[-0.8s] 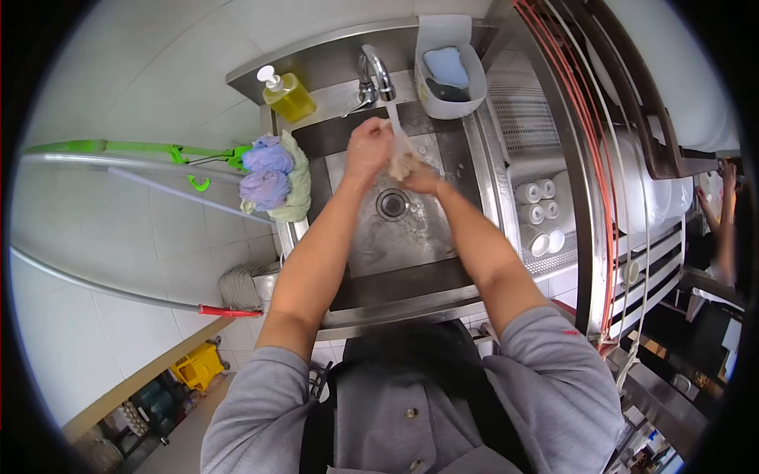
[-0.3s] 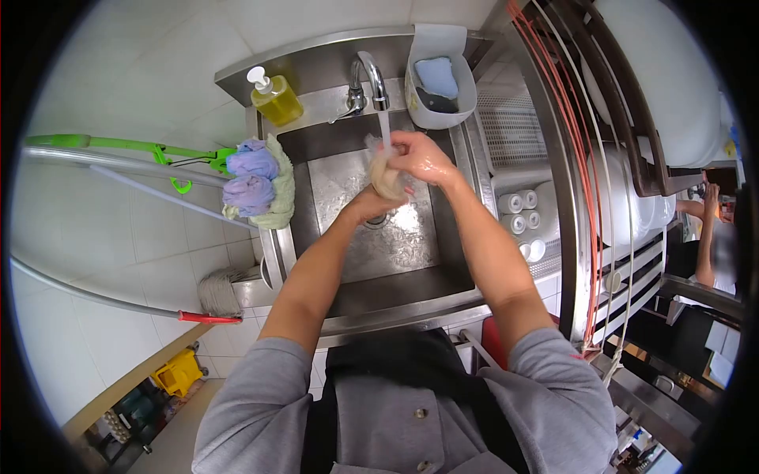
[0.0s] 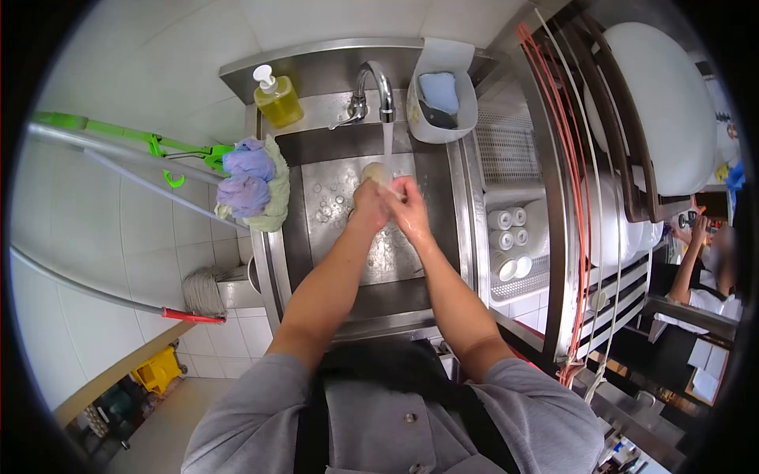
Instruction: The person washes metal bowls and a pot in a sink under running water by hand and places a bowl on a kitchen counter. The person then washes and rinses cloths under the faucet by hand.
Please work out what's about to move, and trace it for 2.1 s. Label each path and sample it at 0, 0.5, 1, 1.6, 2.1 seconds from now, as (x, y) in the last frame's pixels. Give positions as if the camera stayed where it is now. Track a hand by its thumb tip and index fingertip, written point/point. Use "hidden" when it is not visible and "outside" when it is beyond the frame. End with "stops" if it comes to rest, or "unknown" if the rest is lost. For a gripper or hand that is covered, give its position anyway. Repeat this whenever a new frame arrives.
small beige cloth: (375, 175) (402, 176) (367, 193) hidden hidden
left hand: (376, 175)/(387, 173) (385, 159)/(402, 155) (379, 212)/(379, 202) (368, 277)/(362, 269) (369, 292)/(367, 291)
right hand: (392, 188)/(393, 185) (337, 139)/(339, 143) (385, 209)/(377, 177) (373, 287)/(371, 276) (367, 275)/(364, 267)

